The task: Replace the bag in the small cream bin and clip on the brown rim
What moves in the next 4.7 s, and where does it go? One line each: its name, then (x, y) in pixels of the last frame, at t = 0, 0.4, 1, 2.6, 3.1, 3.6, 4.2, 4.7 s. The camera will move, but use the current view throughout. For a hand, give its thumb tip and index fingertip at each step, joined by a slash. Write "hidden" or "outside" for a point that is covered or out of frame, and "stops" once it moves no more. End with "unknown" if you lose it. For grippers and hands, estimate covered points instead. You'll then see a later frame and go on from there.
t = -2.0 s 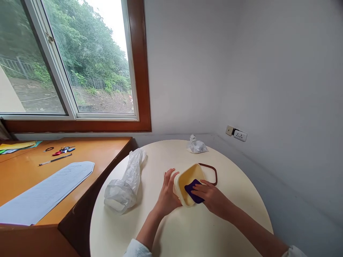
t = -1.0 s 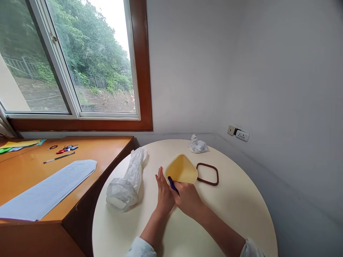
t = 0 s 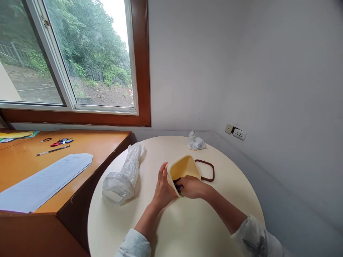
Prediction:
small cream bin: (182, 173) (182, 172) (183, 174) (178, 177) (174, 172) (171, 167) (166, 164) (169, 169)
purple cloth: (177, 185) (174, 177) (185, 179) (177, 155) (161, 173) (182, 179) (199, 170) (192, 187)
right hand: (182, 190)/(177, 193) (173, 187)/(172, 186) (188, 185)/(185, 185) (176, 163)/(171, 149) (170, 181)/(159, 183) (185, 178)/(182, 180) (203, 163)/(198, 165) (186, 176)/(183, 173)

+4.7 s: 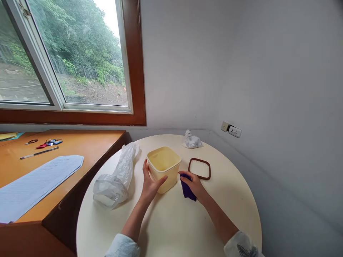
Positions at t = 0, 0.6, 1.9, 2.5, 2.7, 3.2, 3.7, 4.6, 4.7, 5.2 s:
small cream bin: (163, 169) (161, 158) stops
purple cloth: (188, 187) (196, 186) (198, 218) (194, 198) (202, 179) (174, 176) (164, 189) (180, 205) (181, 203) (188, 195)
brown bin rim: (199, 169) (199, 169) (182, 191) (180, 193) (180, 193) (179, 198) (177, 192) (175, 189) stops
left hand: (166, 175)/(147, 158) (158, 171)/(148, 169) (173, 178)/(175, 178) (172, 189)/(174, 175) (171, 191)/(173, 175) (172, 187)/(175, 177) (164, 175)/(170, 177) (167, 178)/(169, 174) (166, 178)/(169, 174) (168, 180)/(171, 173)
right hand: (181, 176)/(179, 173) (193, 172)/(190, 172) (188, 206)/(187, 207) (199, 182)/(192, 181) (207, 173)/(202, 171) (178, 175)/(173, 170) (166, 189)/(159, 187) (176, 206)/(176, 203) (177, 208)/(176, 204) (191, 198)/(185, 191)

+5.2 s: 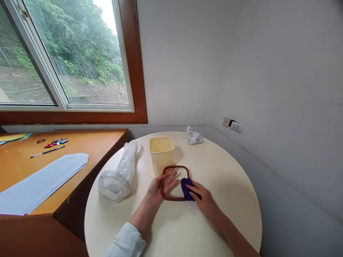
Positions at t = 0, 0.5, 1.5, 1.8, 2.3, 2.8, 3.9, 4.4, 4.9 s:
purple cloth: (188, 189) (191, 178) (190, 169) (193, 180) (200, 183) (216, 181) (224, 180) (225, 177) (228, 181)
brown bin rim: (176, 183) (178, 189) (178, 191) (179, 194) (184, 193) (200, 176) (196, 180) stops
left hand: (168, 175)/(171, 168) (171, 182)/(176, 170) (172, 182)/(176, 172) (173, 183)/(177, 174) (172, 176)/(178, 173) (170, 173)/(176, 171) (170, 172)/(175, 169) (170, 170)/(175, 168) (170, 173)/(177, 171)
right hand: (191, 192)/(185, 185) (194, 180)/(191, 172) (193, 166)/(190, 166) (190, 177)/(192, 183) (198, 183)/(203, 189) (214, 181)/(218, 187) (230, 174)/(225, 170) (224, 169)/(223, 171) (228, 172)/(229, 169)

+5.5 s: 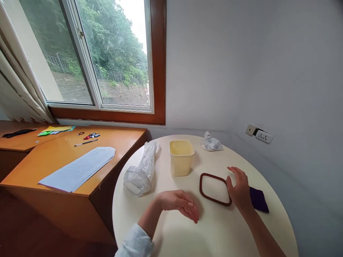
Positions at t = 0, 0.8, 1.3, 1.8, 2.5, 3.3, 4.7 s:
small cream bin: (181, 157) (181, 157) (181, 157) (181, 157) (181, 159) (192, 181) hidden
empty white plastic bag: (141, 171) (143, 172) (161, 205) (203, 168) (273, 101) (202, 140) (194, 183)
left hand: (193, 205)/(199, 216) (154, 171)/(153, 166) (166, 181)/(167, 165) (174, 154)/(176, 149) (177, 161)/(176, 155) (183, 181)/(182, 180) (167, 152)/(167, 156)
right hand: (230, 177)/(228, 168) (209, 187)/(204, 182) (164, 203)/(167, 179) (212, 164)/(206, 157) (255, 110)/(267, 99) (203, 140)/(200, 136) (227, 146)/(223, 147)

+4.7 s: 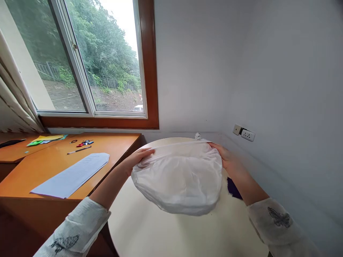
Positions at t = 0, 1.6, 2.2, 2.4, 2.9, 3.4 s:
empty white plastic bag: (178, 176) (183, 168) (182, 174) (181, 175) stops
left hand: (155, 151)/(156, 155) (154, 154)/(161, 153) (159, 162)/(165, 163) (159, 168)/(164, 171) (162, 186)/(165, 180) (169, 164)/(170, 151)
right hand: (207, 144)/(205, 145) (211, 155)/(210, 156) (204, 166)/(202, 168) (205, 170)/(203, 173) (207, 177)/(207, 176) (199, 162)/(195, 154)

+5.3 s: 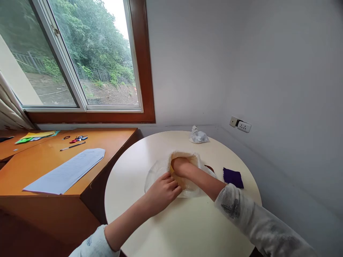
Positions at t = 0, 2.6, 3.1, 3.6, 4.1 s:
small cream bin: (183, 176) (175, 172) (162, 167) (162, 165) (163, 164)
empty white plastic bag: (180, 176) (175, 176) (164, 174) (166, 172) (166, 170)
left hand: (175, 188)/(175, 195) (166, 185)/(169, 190) (163, 168)/(160, 174) (163, 165)/(161, 166) (162, 164)/(159, 157)

